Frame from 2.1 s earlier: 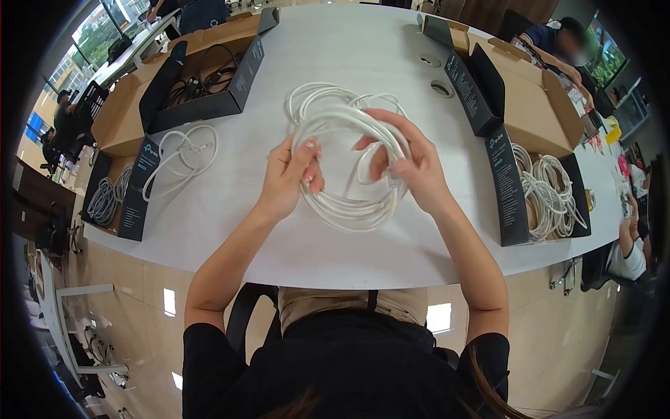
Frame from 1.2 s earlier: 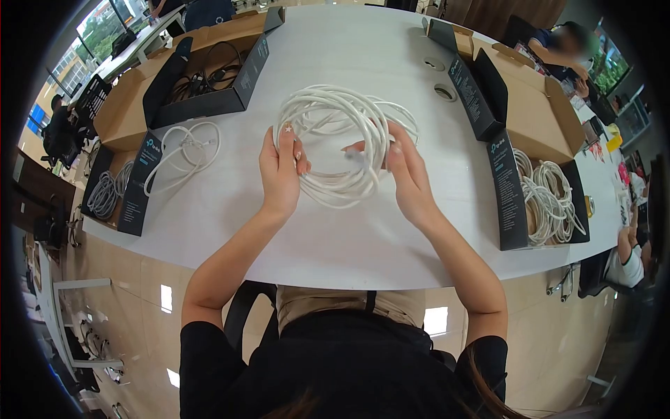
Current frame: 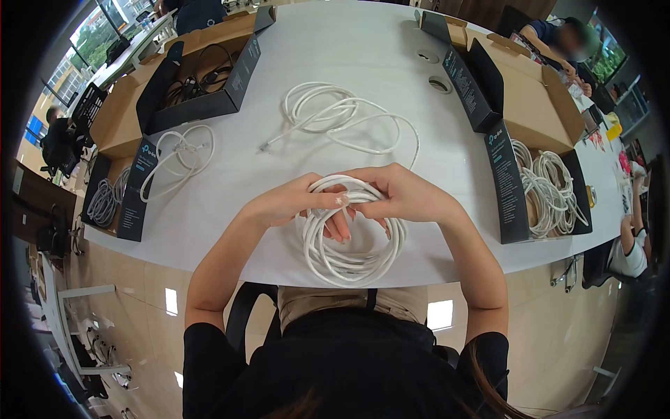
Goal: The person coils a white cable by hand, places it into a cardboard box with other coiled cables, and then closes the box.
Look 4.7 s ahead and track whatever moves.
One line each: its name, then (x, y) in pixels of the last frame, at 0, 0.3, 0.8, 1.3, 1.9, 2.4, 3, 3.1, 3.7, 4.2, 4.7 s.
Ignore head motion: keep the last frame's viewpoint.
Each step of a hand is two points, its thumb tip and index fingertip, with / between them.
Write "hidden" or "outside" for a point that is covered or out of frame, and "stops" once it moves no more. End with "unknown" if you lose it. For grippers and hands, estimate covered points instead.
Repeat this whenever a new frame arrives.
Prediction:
long white network cable: (354, 228) (351, 237) (354, 208) (351, 191) (344, 171) (342, 176) (335, 152) (339, 153) (343, 214) (335, 236) (211, 223)
left hand: (345, 193)/(350, 213) (342, 219)/(348, 223) (336, 180)/(346, 187) (322, 155)/(331, 166) (311, 138)/(322, 148) (312, 142)/(323, 149) (291, 129)/(307, 134) (301, 131)/(314, 139) (329, 172)/(345, 201) (326, 221)/(330, 228) (147, 202)/(173, 211)
right hand: (363, 210)/(335, 189) (365, 175)/(347, 141) (477, 92)/(483, 73) (394, 143)/(390, 123) (393, 133)/(404, 135) (429, 104)/(440, 112) (379, 153)/(371, 115) (374, 158)/(374, 129) (352, 198)/(366, 189) (405, 128)/(407, 119) (403, 114)/(407, 112)

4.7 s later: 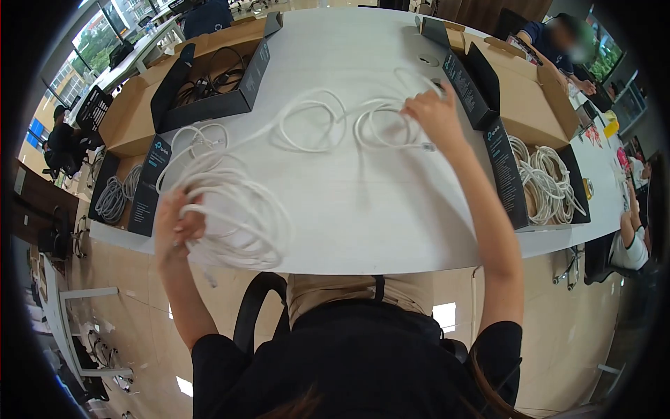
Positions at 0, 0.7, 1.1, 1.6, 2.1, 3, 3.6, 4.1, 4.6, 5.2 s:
long white network cable: (230, 209) (120, 255) (181, 221) (250, 295) (290, 191) (364, 142) (377, 162) (362, 145) (385, 155) (376, 185)
left hand: (168, 188)/(193, 199) (92, 263)/(102, 258) (123, 213)/(142, 215) (211, 321)/(224, 274) (262, 193)/(261, 175) (310, 123)/(326, 137) (330, 132)/(343, 151) (317, 120)/(327, 135) (328, 142)/(366, 171) (357, 152)/(365, 143)
right hand: (407, 113)/(411, 110) (415, 88)/(414, 73) (425, 104)/(410, 91) (209, 191)/(193, 177) (373, 145)/(383, 146) (376, 199)/(353, 174) (385, 156)/(364, 145) (409, 127)/(378, 121) (409, 125)/(394, 132) (382, 168)/(382, 152)

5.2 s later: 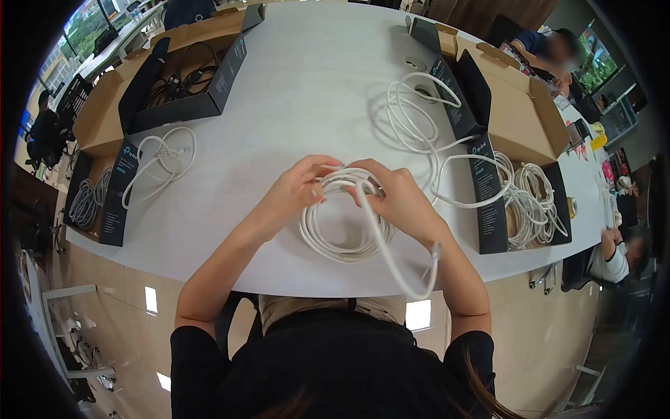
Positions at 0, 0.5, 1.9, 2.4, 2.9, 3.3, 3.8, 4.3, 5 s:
long white network cable: (345, 215) (343, 214) (355, 198) (319, 165) (338, 155) (343, 228) (350, 239) (346, 238) (312, 161)
left hand: (324, 186)/(337, 164) (352, 269)/(347, 223) (319, 166)/(337, 161) (265, 150)/(286, 157) (287, 157)/(310, 148) (275, 145)/(347, 222) (340, 221)/(355, 217) (351, 218)/(354, 212) (268, 135)/(280, 145)
right hand: (353, 194)/(355, 175) (353, 203)/(363, 161) (374, 159)/(372, 155) (347, 240)/(360, 141) (359, 178)/(380, 120) (377, 231)/(348, 191) (375, 226)/(351, 183) (397, 186)/(388, 159) (379, 169)/(371, 158)

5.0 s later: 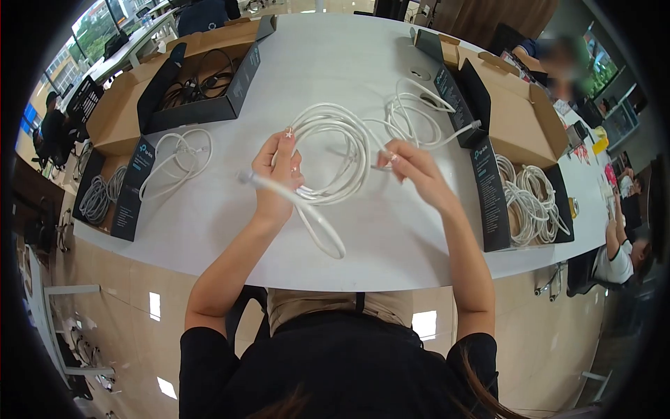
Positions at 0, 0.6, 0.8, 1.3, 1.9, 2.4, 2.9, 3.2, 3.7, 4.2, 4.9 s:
long white network cable: (328, 157) (314, 154) (332, 155) (353, 172) (359, 171) (372, 154) (363, 175) (356, 214) (360, 212) (348, 194) (348, 159)
left hand: (288, 132)/(299, 142) (277, 134)/(286, 144) (282, 135)/(292, 146) (312, 161)/(341, 171) (336, 165)/(335, 142) (354, 184)/(355, 156) (342, 179)/(347, 147) (335, 169)/(346, 158) (345, 185)/(355, 193) (319, 157)/(331, 169) (308, 144)/(321, 148)
right hand: (388, 166)/(381, 156) (340, 237)/(370, 132) (355, 184)/(381, 137) (374, 174)/(370, 155) (382, 166)/(378, 153) (396, 154)/(391, 145) (391, 168)/(382, 133) (375, 198)/(361, 168) (375, 198)/(365, 164) (420, 135)/(416, 134) (382, 159)/(382, 131)

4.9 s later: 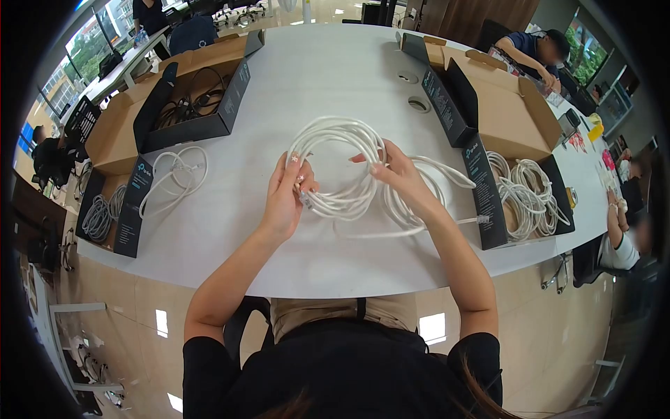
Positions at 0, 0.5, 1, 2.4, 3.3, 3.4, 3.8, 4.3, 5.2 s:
long white network cable: (335, 168) (360, 171) (350, 206) (359, 177) (350, 219) (334, 187) (326, 175) (345, 231) (354, 176)
left hand: (296, 156)/(309, 158) (336, 206)/(348, 169) (337, 191)/(340, 185) (293, 164)/(348, 165) (344, 206)/(344, 199) (316, 174)/(318, 170) (296, 168)/(307, 159) (305, 210)/(344, 185) (342, 194)/(330, 155)
right hand: (369, 165)/(367, 138) (383, 147)/(378, 143) (354, 180)/(360, 163) (377, 159)/(375, 156) (359, 225)/(362, 139) (366, 219)/(372, 131) (391, 152)/(386, 153) (374, 177)/(357, 173) (373, 158)/(372, 145)

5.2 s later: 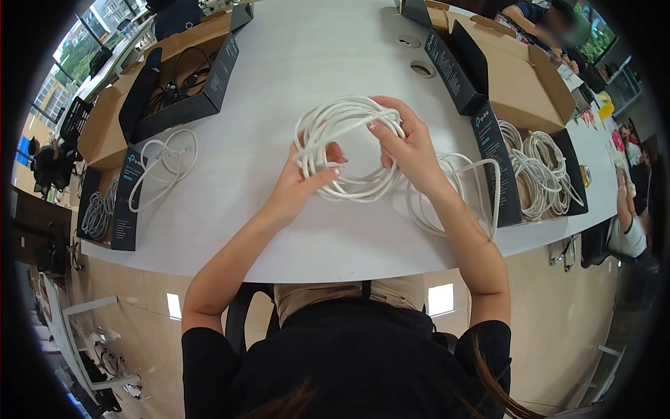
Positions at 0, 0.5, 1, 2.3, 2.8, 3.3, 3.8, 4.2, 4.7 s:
long white network cable: (350, 149) (354, 177) (357, 189) (325, 155) (346, 144) (354, 213) (323, 161) (330, 136) (357, 135)
left hand: (337, 169)/(322, 126) (333, 239)/(326, 124) (333, 168)/(338, 138) (246, 128)/(279, 159) (297, 141)/(315, 166) (344, 185)/(348, 199) (282, 120)/(298, 145) (254, 124)/(292, 135) (275, 129)/(317, 131)
right hand: (370, 127)/(369, 113) (356, 150)/(360, 139) (354, 167)/(354, 147) (381, 117)/(358, 128) (371, 127)/(367, 122) (344, 194)/(350, 185) (404, 121)/(419, 140) (366, 135)/(375, 118) (391, 126)/(376, 124)

